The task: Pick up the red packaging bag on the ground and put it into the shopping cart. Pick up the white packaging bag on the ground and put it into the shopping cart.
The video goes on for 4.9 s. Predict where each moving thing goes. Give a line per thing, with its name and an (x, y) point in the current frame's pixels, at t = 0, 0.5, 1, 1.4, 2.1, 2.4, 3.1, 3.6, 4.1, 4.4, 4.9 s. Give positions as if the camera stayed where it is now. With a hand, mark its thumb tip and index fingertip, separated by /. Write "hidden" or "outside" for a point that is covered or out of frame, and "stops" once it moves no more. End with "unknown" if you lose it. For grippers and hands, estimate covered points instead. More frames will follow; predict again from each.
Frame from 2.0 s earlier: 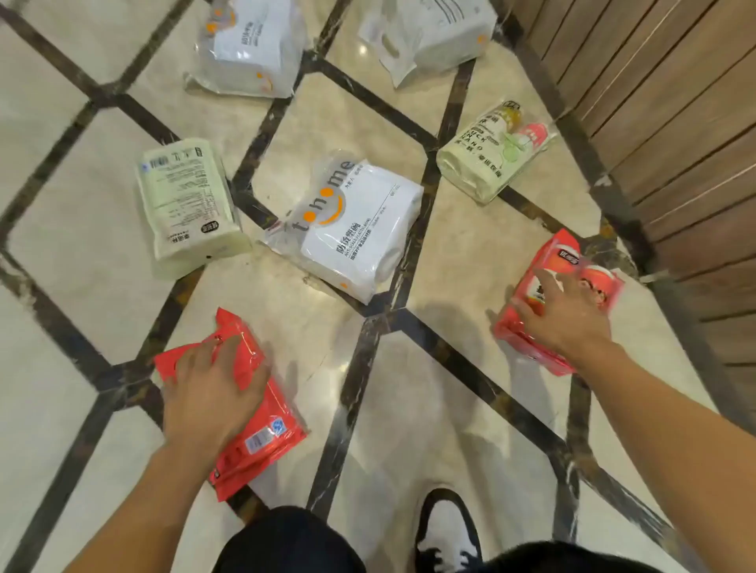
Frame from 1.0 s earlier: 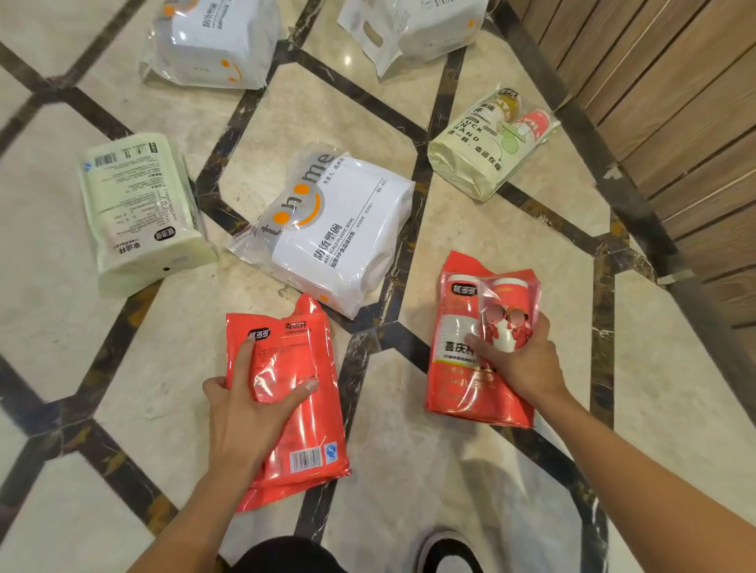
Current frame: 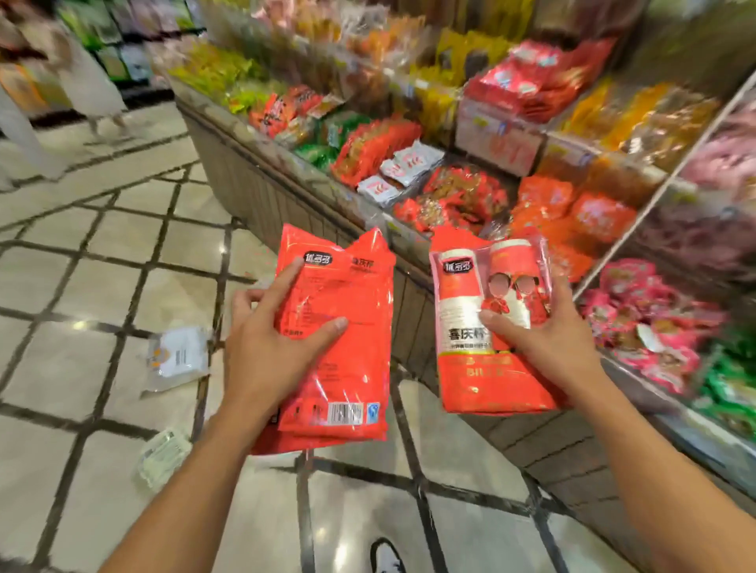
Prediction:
red bag with barcode: (330, 340) outside hidden hidden hidden outside outside outside stops

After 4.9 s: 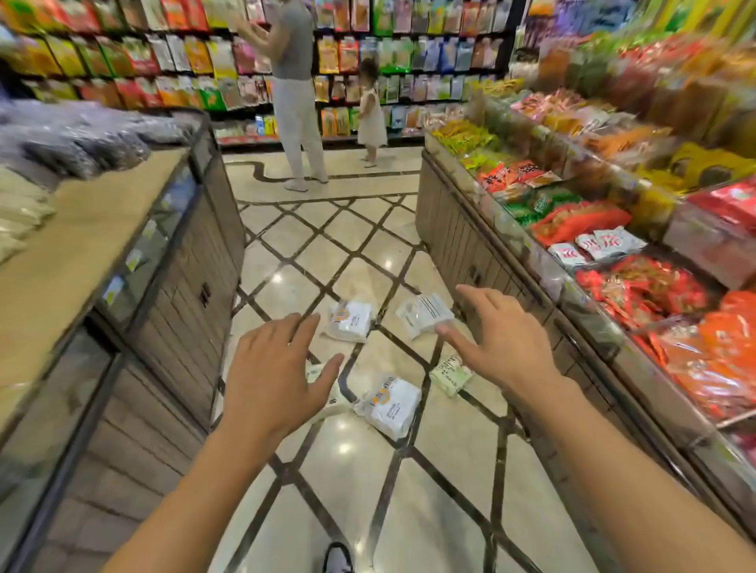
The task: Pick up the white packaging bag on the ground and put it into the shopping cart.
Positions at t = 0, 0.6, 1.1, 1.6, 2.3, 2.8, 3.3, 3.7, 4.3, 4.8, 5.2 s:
white tohome bag: (390, 405) (390, 405) (390, 405) (384, 402) (405, 325) (532, 277) hidden hidden hidden hidden hidden
left hand: (335, 358)/(312, 325) (348, 315)/(334, 312) (371, 400)/(358, 406) (386, 402)/(363, 408) (399, 317)/(377, 308) (516, 261)/(502, 248) unknown
right hand: (436, 322)/(457, 284) (404, 294)/(419, 283) (392, 366)/(400, 356) (386, 383)/(392, 372) (425, 316)/(435, 318) (576, 274)/(600, 283) unknown

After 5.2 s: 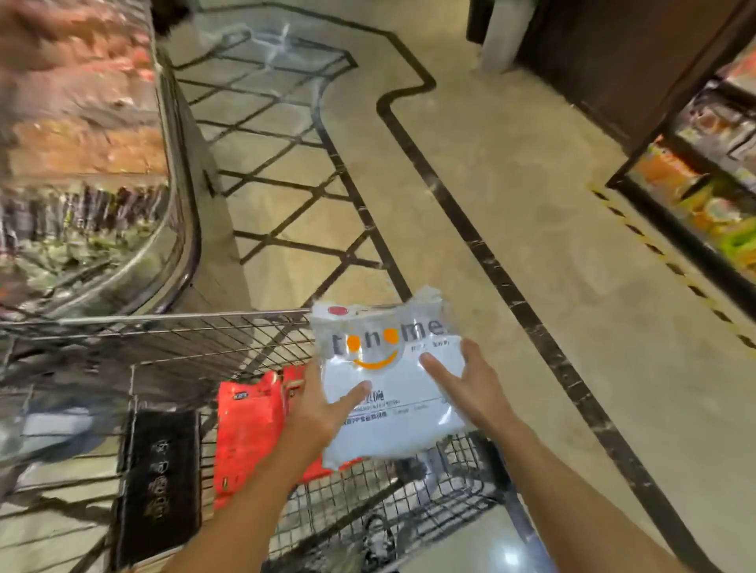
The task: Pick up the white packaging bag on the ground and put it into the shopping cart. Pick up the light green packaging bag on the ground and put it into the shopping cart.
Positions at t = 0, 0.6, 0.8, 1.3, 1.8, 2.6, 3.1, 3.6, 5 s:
white tohome bag: (390, 378) (383, 387) (384, 377) (389, 371) (350, 420) hidden hidden hidden hidden
left hand: (372, 384)/(331, 346) (374, 393)/(337, 376) (377, 385)/(338, 368) (386, 378)/(349, 368) (43, 410)/outside unknown
right hand: (423, 359)/(448, 347) (401, 375)/(430, 364) (406, 366)/(437, 352) (416, 354)/(440, 347) (162, 350)/(221, 290) unknown

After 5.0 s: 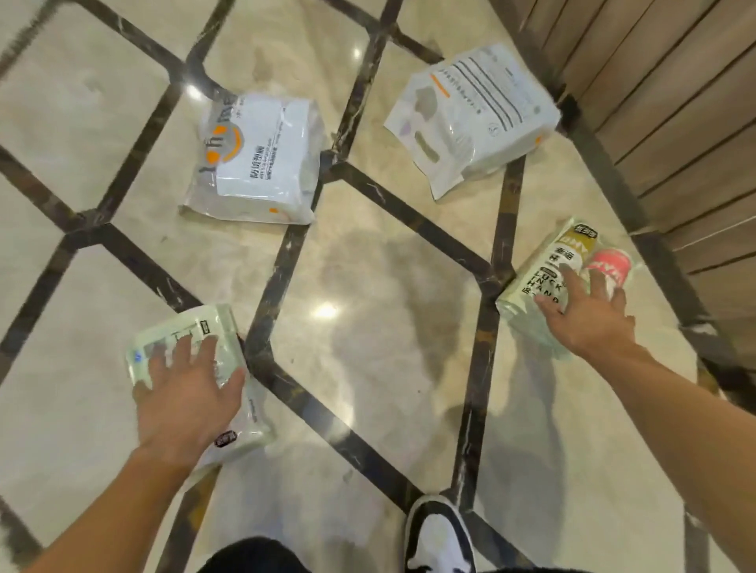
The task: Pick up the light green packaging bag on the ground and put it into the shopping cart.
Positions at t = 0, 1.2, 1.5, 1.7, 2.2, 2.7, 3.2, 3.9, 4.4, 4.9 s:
light green bag with barcode: (198, 384) (287, 347) (294, 347) (297, 349) (301, 291) hidden hidden hidden hidden hidden
light green bag of paper cups: (565, 284) (422, 303) (424, 302) (426, 303) (499, 258) hidden hidden hidden hidden hidden
left hand: (238, 373)/(210, 346) (316, 336)/(266, 286) (316, 336)/(239, 301) (314, 333)/(280, 333) (332, 262)/(274, 256) unknown
right hand: (537, 292)/(563, 268) (409, 303)/(453, 258) (410, 303)/(451, 258) (412, 304)/(452, 258) (484, 256)/(534, 251) unknown

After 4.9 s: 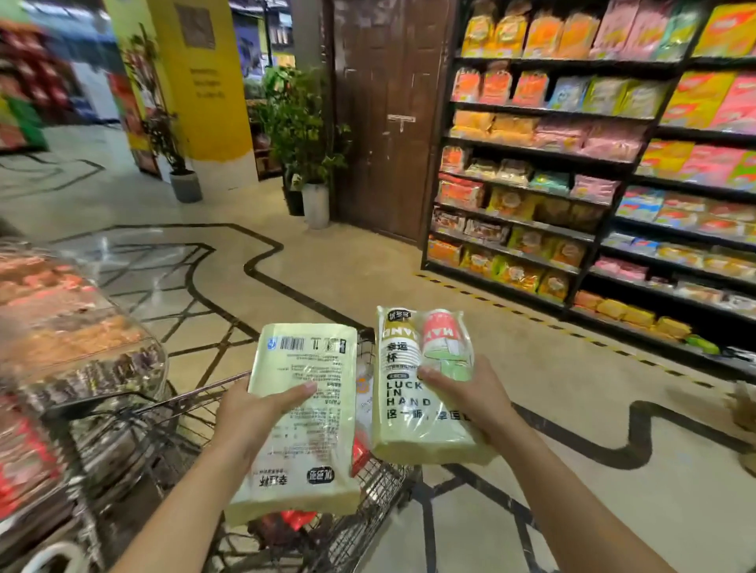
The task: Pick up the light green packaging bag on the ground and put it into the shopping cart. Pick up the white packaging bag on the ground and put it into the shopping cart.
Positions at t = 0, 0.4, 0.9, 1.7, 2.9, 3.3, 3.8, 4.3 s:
light green bag with barcode: (300, 419) (297, 394) (282, 434) (283, 466) (328, 388) hidden hidden hidden
light green bag of paper cups: (428, 384) (381, 343) (340, 381) (324, 428) (351, 355) hidden hidden hidden
left hand: (318, 389)/(294, 380) (302, 371)/(275, 378) (282, 410)/(253, 442) (288, 442)/(260, 467) (152, 455)/(52, 515) unknown
right hand: (416, 374)/(440, 357) (374, 339)/(383, 330) (335, 377)/(347, 366) (311, 423)/(327, 394) (190, 369)/(144, 346) unknown

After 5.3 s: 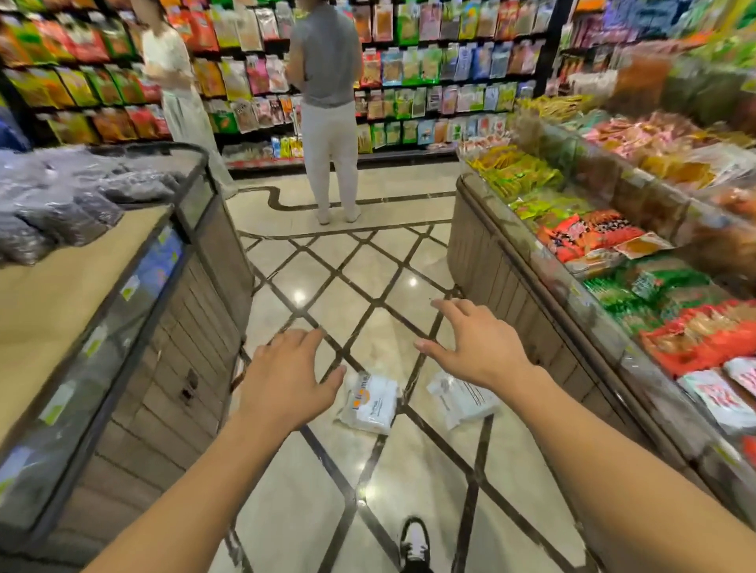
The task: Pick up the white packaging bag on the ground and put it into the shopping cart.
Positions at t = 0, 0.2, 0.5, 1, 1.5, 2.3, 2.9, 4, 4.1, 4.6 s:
white tohome bag: (370, 403) (370, 403) (370, 403) (370, 403) (368, 407) (381, 348) (460, 200) hidden hidden hidden
left hand: (344, 365)/(322, 334) (358, 335)/(341, 320) (369, 355)/(356, 347) (367, 416)/(354, 415) (364, 408)/(347, 418) (373, 338)/(350, 333) (438, 184)/(427, 178) unknown
right hand: (414, 336)/(432, 295) (408, 301)/(421, 280) (400, 321)/(410, 309) (384, 377)/(392, 367) (375, 386)/(384, 377) (393, 334)/(410, 330) (480, 174)/(504, 193) unknown

